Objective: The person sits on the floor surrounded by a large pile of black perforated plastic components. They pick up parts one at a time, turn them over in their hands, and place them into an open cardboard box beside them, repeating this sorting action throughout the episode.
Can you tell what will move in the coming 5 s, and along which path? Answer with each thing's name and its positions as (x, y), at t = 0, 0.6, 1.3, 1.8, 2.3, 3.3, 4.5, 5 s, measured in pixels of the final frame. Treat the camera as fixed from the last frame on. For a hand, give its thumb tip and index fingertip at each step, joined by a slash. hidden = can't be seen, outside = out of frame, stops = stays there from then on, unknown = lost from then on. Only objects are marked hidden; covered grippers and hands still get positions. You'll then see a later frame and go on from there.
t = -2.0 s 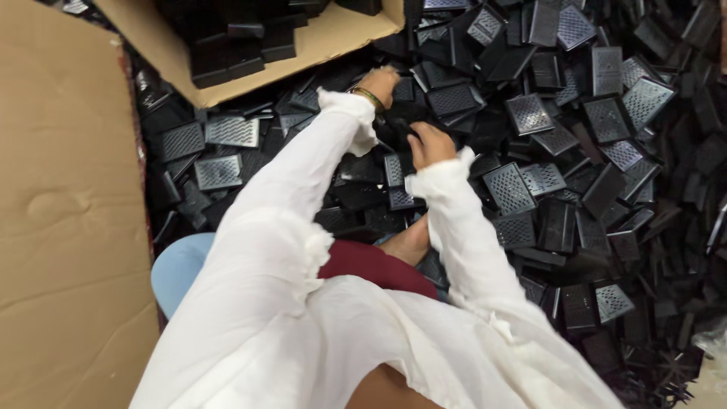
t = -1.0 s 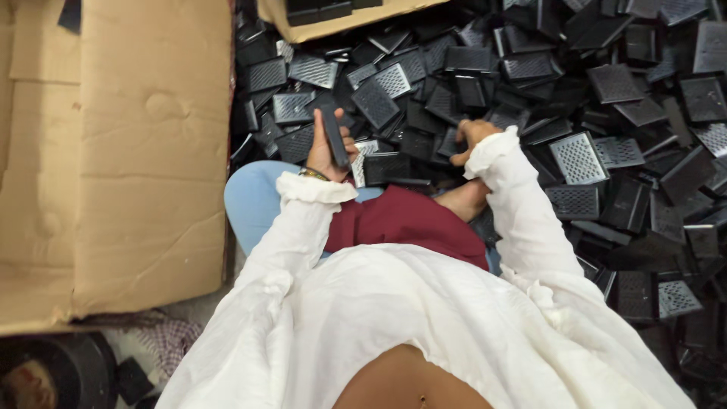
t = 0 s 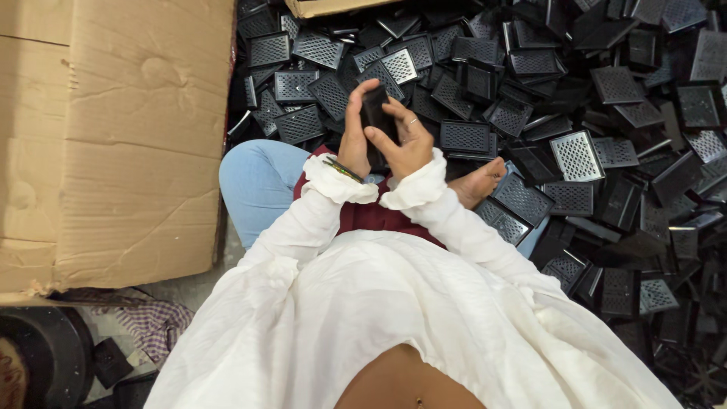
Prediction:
black perforated plastic half-shell: (371, 116) (377, 93) hidden hidden hidden hidden hidden hidden
black perforated plastic half-shell: (383, 123) (384, 89) hidden hidden hidden hidden hidden hidden
bunch of black plastic parts: hidden hidden hidden outside (539, 5) (419, 75) hidden hidden
left hand: (349, 99)/(376, 86) (381, 119)/(377, 97) (489, 14)/outside unknown
right hand: (370, 130)/(384, 107) (403, 117)/(405, 100) (591, 54)/(594, 51) unknown

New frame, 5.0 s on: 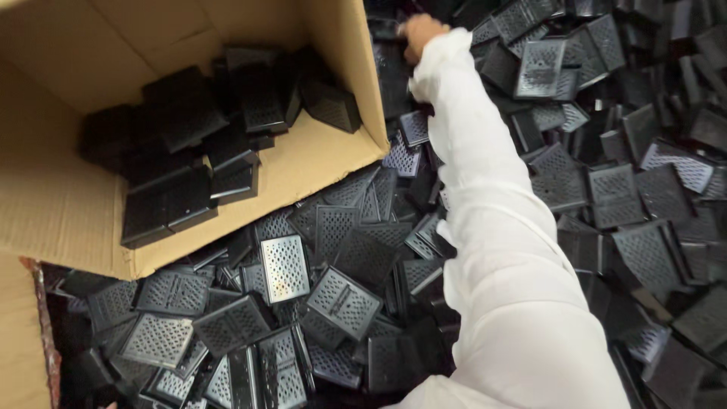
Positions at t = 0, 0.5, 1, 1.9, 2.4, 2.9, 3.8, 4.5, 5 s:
black perforated plastic half-shell: hidden hidden hidden (411, 12) (414, 30) (389, 289) hidden hidden hidden
left hand: (153, 395)/(132, 385) (157, 404)/(139, 392) (159, 407)/(143, 400) (157, 397)/(144, 391) (157, 390)/(144, 384) (157, 405)/(144, 400) (154, 404)/(142, 400) (152, 408)/(140, 406) outside
right hand: (405, 59)/(393, 31) (456, 227)/(446, 219) (374, 96)/(386, 25) (390, 22)/outside (435, 55)/(427, 22) (427, 304)/(407, 272) (462, 147)/(462, 137) (451, 108)/(459, 57) (472, 128)/(463, 98)

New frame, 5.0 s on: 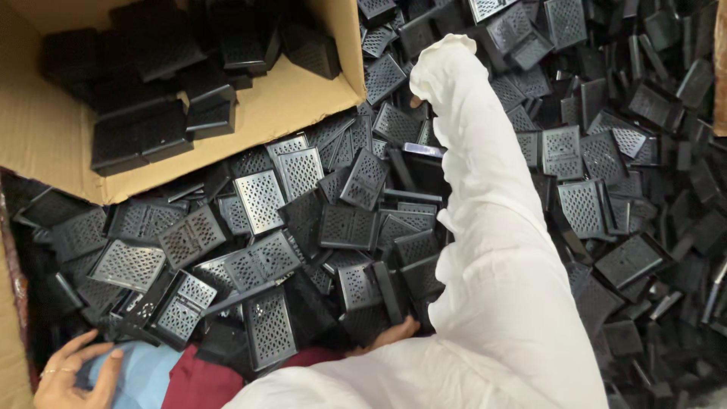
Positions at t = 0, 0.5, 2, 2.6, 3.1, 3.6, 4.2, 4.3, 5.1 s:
black perforated plastic half-shell: hidden hidden (444, 12) (336, 316) hidden hidden hidden hidden hidden
black perforated plastic half-shell: hidden hidden hidden hidden hidden hidden (382, 153) (370, 180) hidden
left hand: (117, 354)/(106, 350) (125, 326)/(117, 325) (119, 332)/(112, 334) (120, 342)/(114, 342) (118, 335)/(111, 336) (119, 339)/(112, 340) (131, 317)/(125, 318) (134, 309)/(127, 312) (124, 319)/(120, 320)
right hand: (439, 99)/(432, 69) (431, 139)/(429, 123) (424, 70)/(432, 48) (379, 259)/(353, 231) (451, 43)/(482, 11) (448, 108)/(445, 90) (413, 176)/(403, 159) (384, 217)/(371, 196) (476, 125)/(477, 108)

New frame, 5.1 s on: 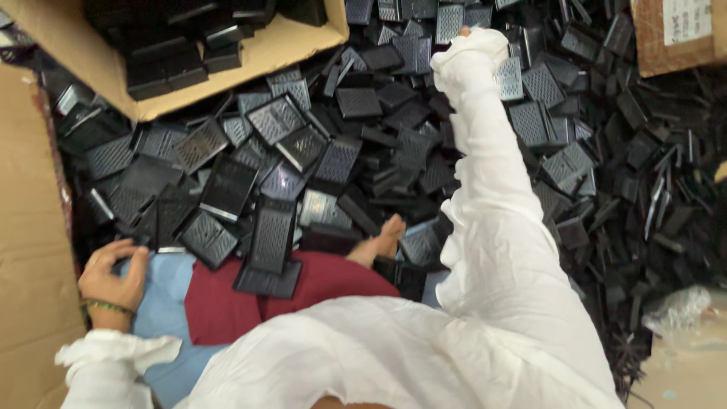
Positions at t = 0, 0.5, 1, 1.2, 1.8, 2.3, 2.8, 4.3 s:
black perforated plastic half-shell: hidden hidden hidden hidden hidden (338, 251) (338, 251) (236, 206)
left hand: (140, 253)/(136, 255) (130, 273)/(127, 274) (138, 253)/(132, 253) (145, 237)/(138, 241) (256, 200)/(218, 170) (224, 292)/(205, 277) (248, 266)/(240, 247) (167, 190)/(219, 165)
right hand: (439, 73)/(439, 60) (450, 93)/(449, 81) (441, 100)/(448, 90) (428, 113)/(439, 103) (280, 234)/(281, 223) (517, 270)/(516, 259) (360, 198)/(360, 192) (245, 233)/(245, 184)

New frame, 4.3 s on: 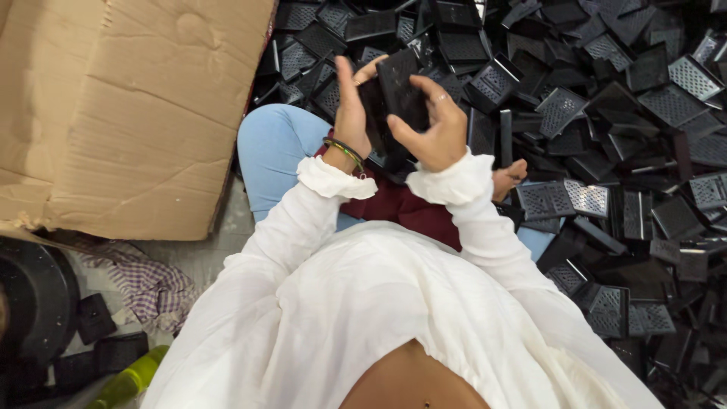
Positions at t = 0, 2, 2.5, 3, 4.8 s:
left hand: (345, 65)/(387, 64) outside unknown
right hand: (391, 124)/(411, 83) (520, 110)/(525, 94) (474, 36)/(491, 4) (312, 61)/(305, 25) (442, 47)/(441, 34)

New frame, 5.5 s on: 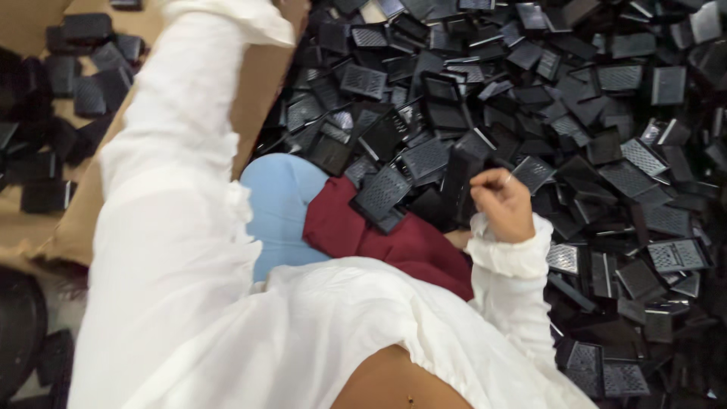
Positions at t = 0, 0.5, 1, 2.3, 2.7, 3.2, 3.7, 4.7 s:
small open cardboard box: hidden (410, 3) (409, 60) hidden hidden hidden hidden hidden
black perforated plastic half-shell: (459, 182) (491, 209) (468, 193) (416, 213) (414, 190) (393, 189) (385, 180) hidden
black perforated plastic half-shell: hidden hidden hidden (366, 221) (387, 211) (381, 194) (380, 185) hidden
right hand: (475, 192)/(475, 182) (506, 220)/(507, 212) (477, 186)/(476, 180) (434, 186)/(434, 170) (398, 218)/(428, 188) (387, 226)/(404, 188) (387, 215)/(399, 181) (418, 132)/(422, 130)

